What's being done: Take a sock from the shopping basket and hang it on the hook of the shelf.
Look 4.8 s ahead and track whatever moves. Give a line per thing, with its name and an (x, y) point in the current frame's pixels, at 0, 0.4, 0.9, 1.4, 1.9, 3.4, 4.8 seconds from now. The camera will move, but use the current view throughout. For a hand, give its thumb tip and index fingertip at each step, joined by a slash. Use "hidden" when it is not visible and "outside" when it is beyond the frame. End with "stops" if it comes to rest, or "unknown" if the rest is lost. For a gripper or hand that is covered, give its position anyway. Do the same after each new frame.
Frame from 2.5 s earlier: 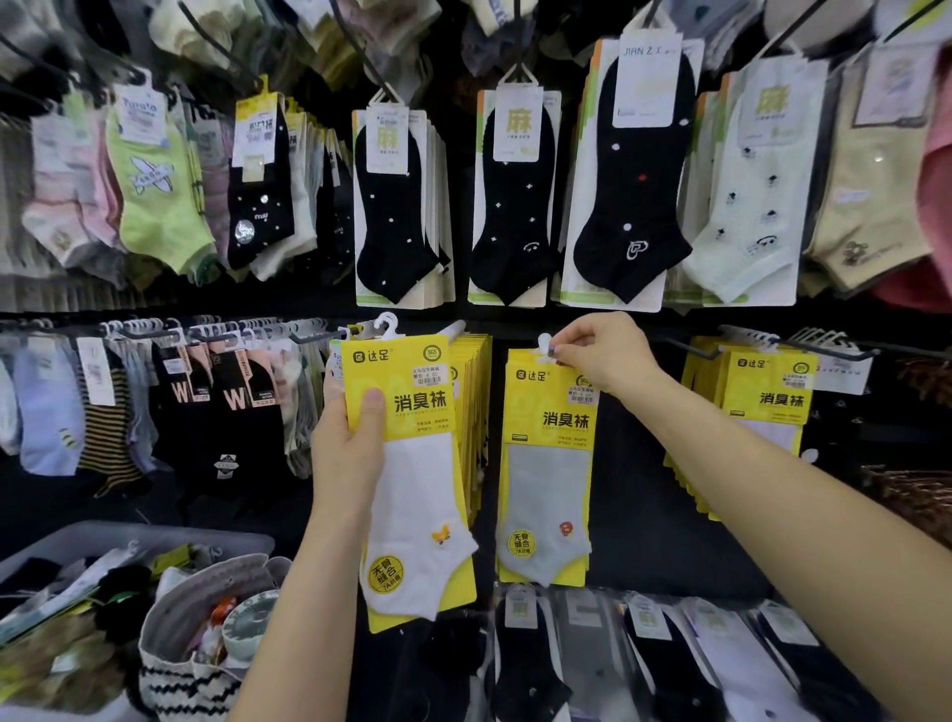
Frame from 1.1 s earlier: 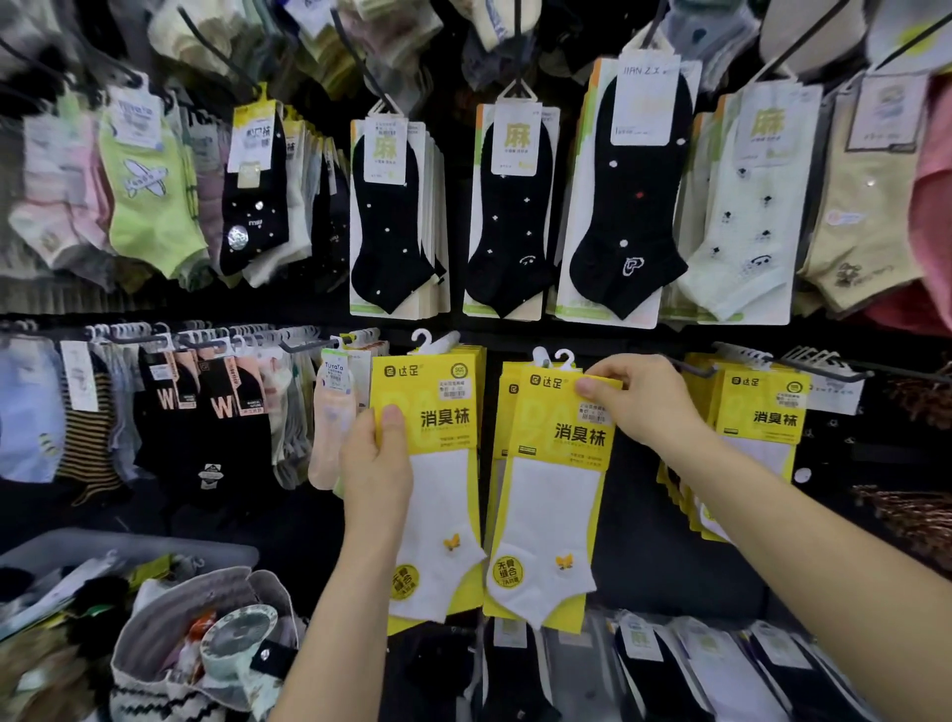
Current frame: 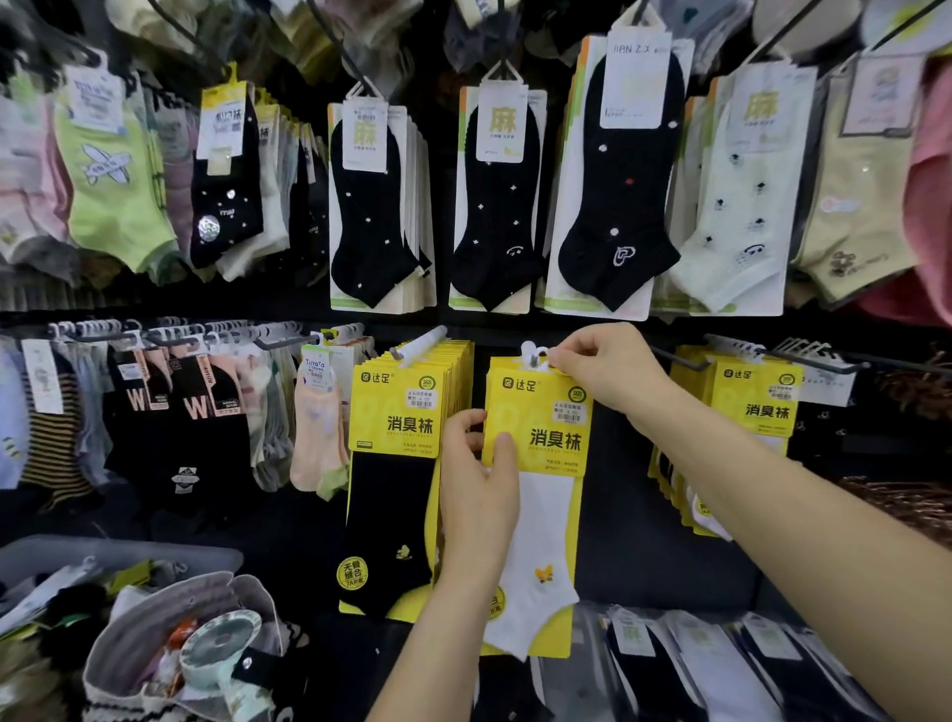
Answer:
white butterfly socks on yellow card: (534, 509) (532, 493) (529, 489) (533, 480) (527, 483) (516, 519) (516, 519)
left hand: (501, 429)/(489, 413) (504, 442)/(480, 417) (507, 425)/(496, 385) (513, 409)/(503, 372) (488, 426)/(518, 426) outside outside
right hand: (548, 347)/(547, 363) (543, 374)/(566, 348) (541, 412)/(547, 397) (527, 415)/(555, 375) (529, 456)/(547, 425) outside outside

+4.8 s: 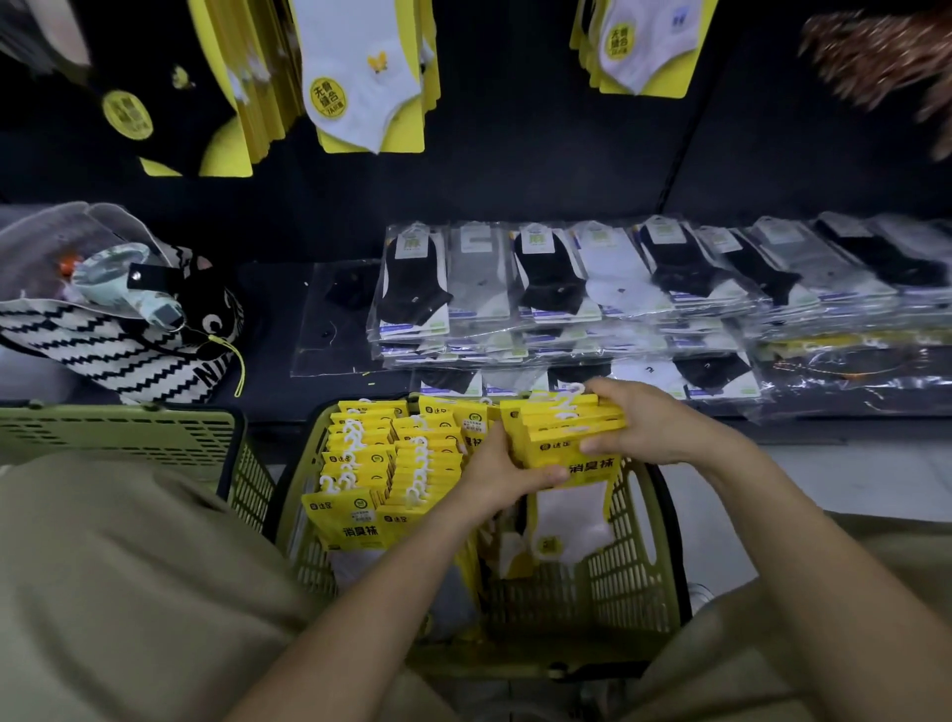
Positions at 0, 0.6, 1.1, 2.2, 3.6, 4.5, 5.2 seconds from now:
pale pink socks on yellow card: (573, 491) (497, 346) (386, 77) outside hidden hidden hidden
light grey socks on yellow card: hidden hidden hidden outside (296, 8) outside hidden
left hand: (564, 473)/(531, 423) (474, 248)/(439, 229) outside outside outside outside outside
right hand: (578, 446)/(573, 398) (491, 210)/(529, 222) outside outside outside outside outside

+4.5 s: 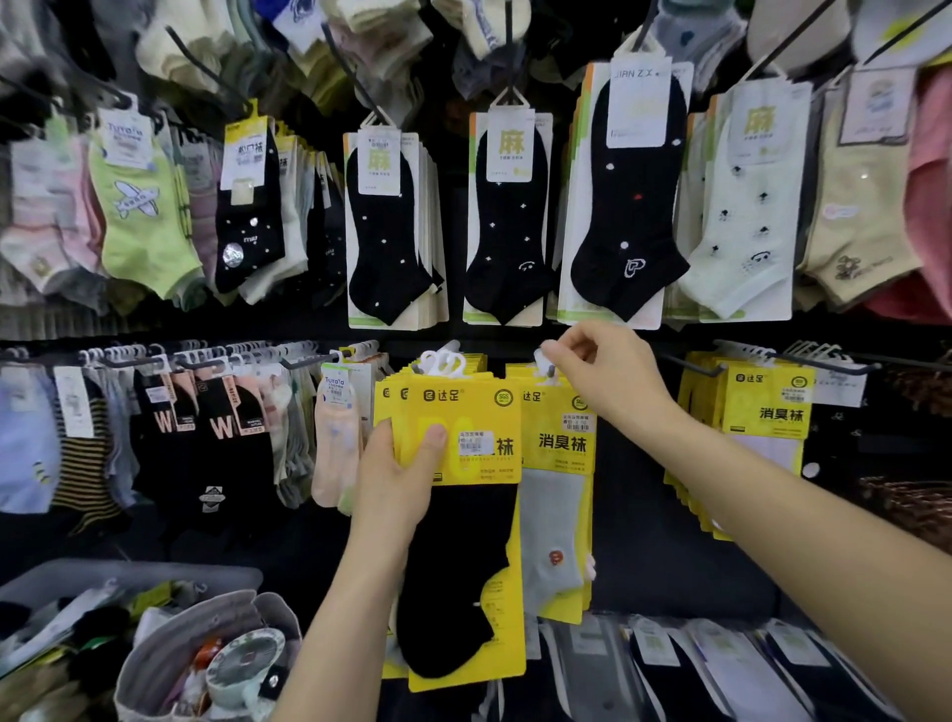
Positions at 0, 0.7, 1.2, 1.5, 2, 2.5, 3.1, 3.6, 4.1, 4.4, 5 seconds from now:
plain black socks on yellow card: (463, 531) (526, 539) (539, 562) (536, 518) (548, 504) hidden hidden hidden hidden hidden hidden
light grey socks on yellow card: hidden hidden hidden (452, 546) (446, 536) (544, 550) (560, 528) (542, 510) (557, 493) (588, 517) hidden
light grey socks on yellow card: hidden hidden hidden hidden hidden hidden (445, 518) (443, 519) (482, 532) (525, 537) (557, 513)
left hand: (439, 423)/(435, 416) (487, 438)/(488, 424) (514, 458)/(517, 446) (436, 437)/(451, 432) (413, 423)/(429, 420) (477, 430)/(497, 429) (394, 422)/(420, 415) (385, 420)/(406, 407) (445, 427)/(460, 420) (490, 423)/(495, 417) (399, 417)/(418, 420)
right hand: (532, 349)/(548, 366) (540, 387)/(541, 392) (565, 387)/(563, 397) (555, 346)/(549, 357) (551, 343)/(551, 359) (549, 402)/(562, 397) (575, 383)/(574, 390) (561, 388)/(563, 394) (571, 367)/(582, 363) (557, 403)/(564, 407) (578, 392)/(584, 400)

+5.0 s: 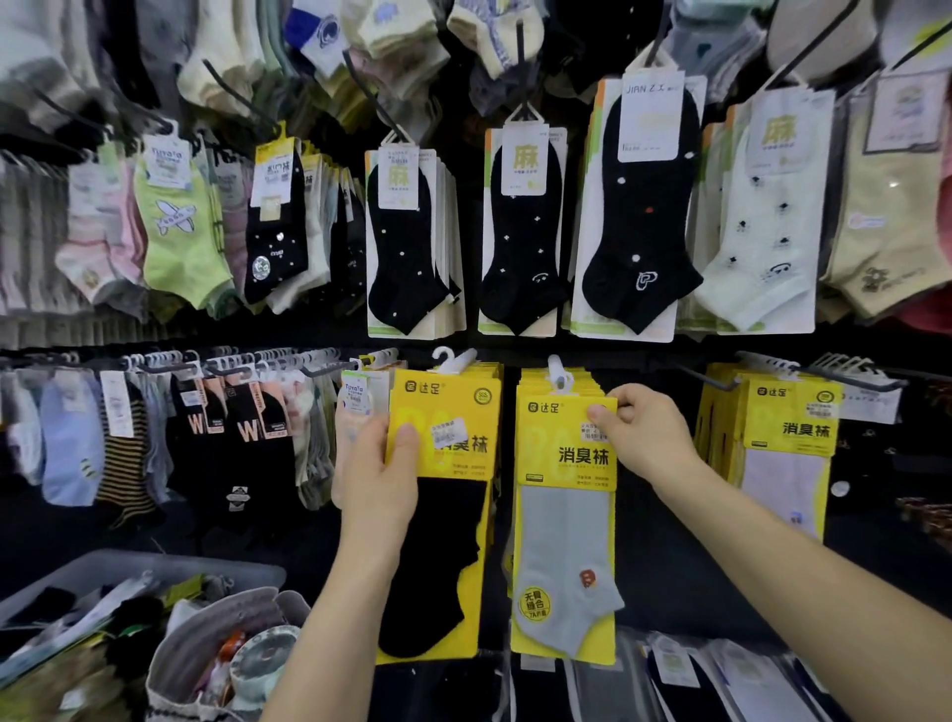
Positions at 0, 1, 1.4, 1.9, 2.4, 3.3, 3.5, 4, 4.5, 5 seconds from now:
plain black socks on yellow card: (437, 517) (559, 533) (565, 510) (561, 512) (553, 516) (549, 531) (547, 526) (547, 529) (535, 474) (535, 474)
left hand: (410, 425)/(428, 429) (530, 437)/(528, 434) (545, 442)/(500, 419) (541, 394)/(543, 385) (491, 386)/(509, 388) (507, 414)/(550, 422) (501, 426)/(549, 433) (509, 487)/(538, 491) outside outside
right hand: (589, 404)/(595, 412) (565, 368)/(563, 377) (594, 429)/(609, 396) (558, 448)/(596, 382) (634, 396)/(603, 404) (595, 432)/(591, 416) (565, 456)/(590, 422) (550, 528)/(576, 483) outside outside

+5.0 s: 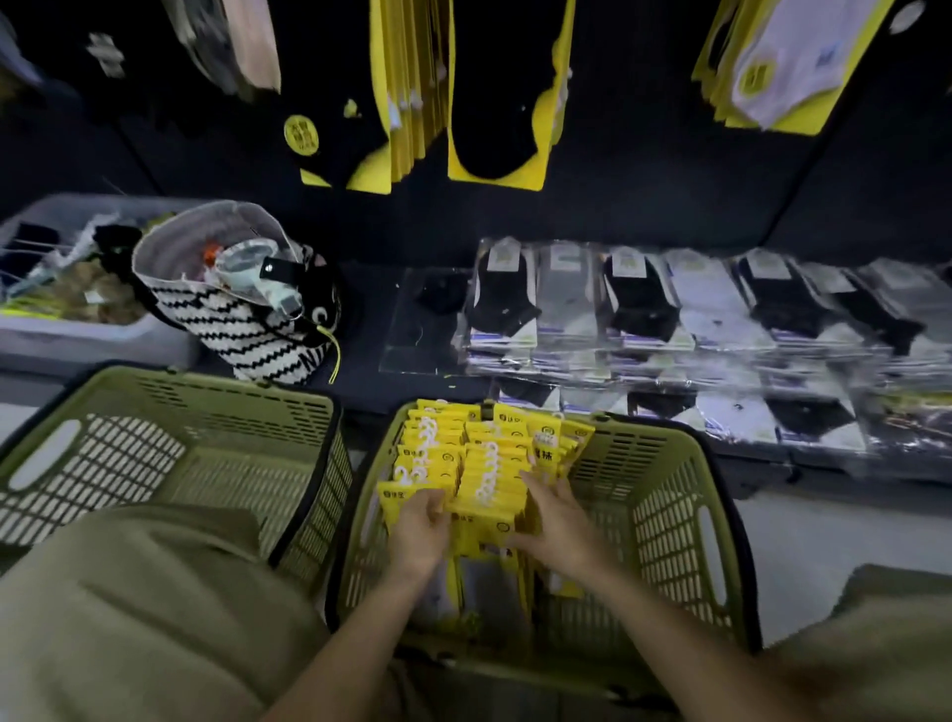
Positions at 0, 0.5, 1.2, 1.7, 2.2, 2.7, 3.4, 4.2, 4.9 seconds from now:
heather grey socks on yellow card: (491, 584) (487, 586) (498, 578) (541, 402) (522, 182) outside outside hidden hidden
lilac socks on yellow card: hidden hidden hidden hidden (436, 185) (356, 11) (385, 21) (555, 21) outside
left hand: (442, 516)/(442, 495) (462, 537)/(452, 512) (489, 523)/(465, 496) (538, 339)/(521, 322) (453, 58)/(480, 79) outside outside outside outside
right hand: (500, 537)/(520, 472) (489, 546)/(516, 486) (502, 535)/(523, 493) (548, 317)/(582, 288) (542, 56)/(551, 45) outside outside outside outside

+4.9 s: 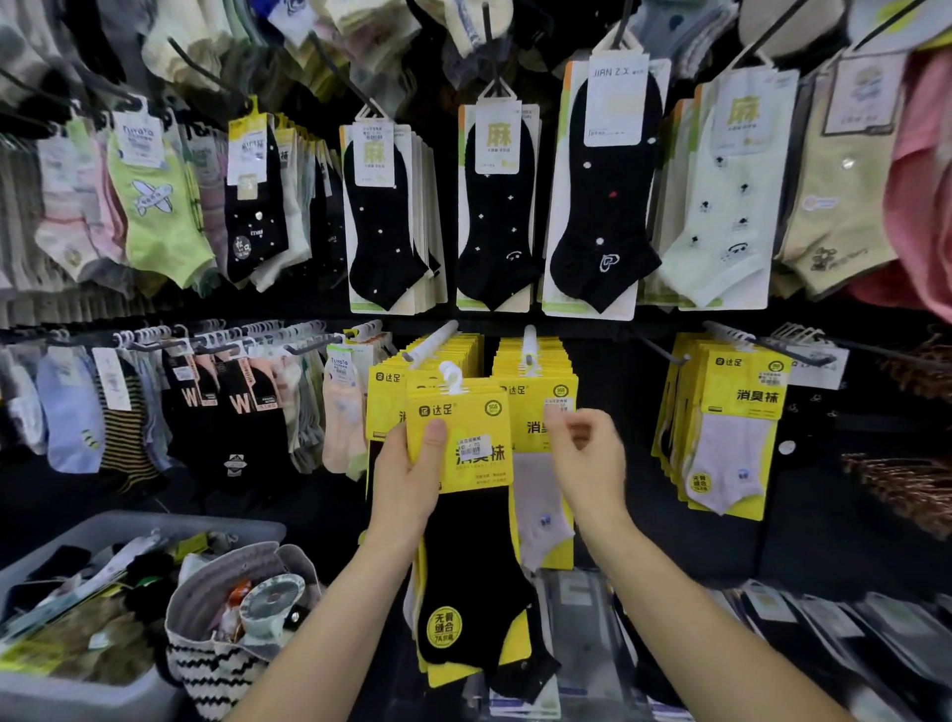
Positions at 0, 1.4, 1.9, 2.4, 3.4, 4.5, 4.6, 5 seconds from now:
black socks with sticker on yellow card: (469, 533) (540, 485) hidden hidden hidden hidden hidden hidden
cream socks on yellow card: hidden (465, 538) (543, 513) (521, 482) hidden hidden hidden hidden
lilac socks on yellow card: hidden hidden (468, 526) (419, 534) (530, 508) (560, 511) hidden hidden
black socks with sticker on yellow card: hidden hidden hidden hidden (462, 512) (500, 540) (513, 524) (523, 497)
left hand: (436, 416)/(440, 414) (426, 424)/(445, 433) (438, 430)/(457, 434) (375, 438)/(399, 438) (436, 427)/(456, 441) (478, 430)/(489, 433) (492, 415)/(503, 422) (501, 387)/(508, 406)
right hand: (541, 410)/(557, 421) (533, 417)/(560, 422) (564, 408)/(569, 411) (540, 400)/(550, 414) (562, 408)/(565, 413) (570, 413)/(549, 434) (566, 404)/(557, 418) (557, 377)/(559, 399)

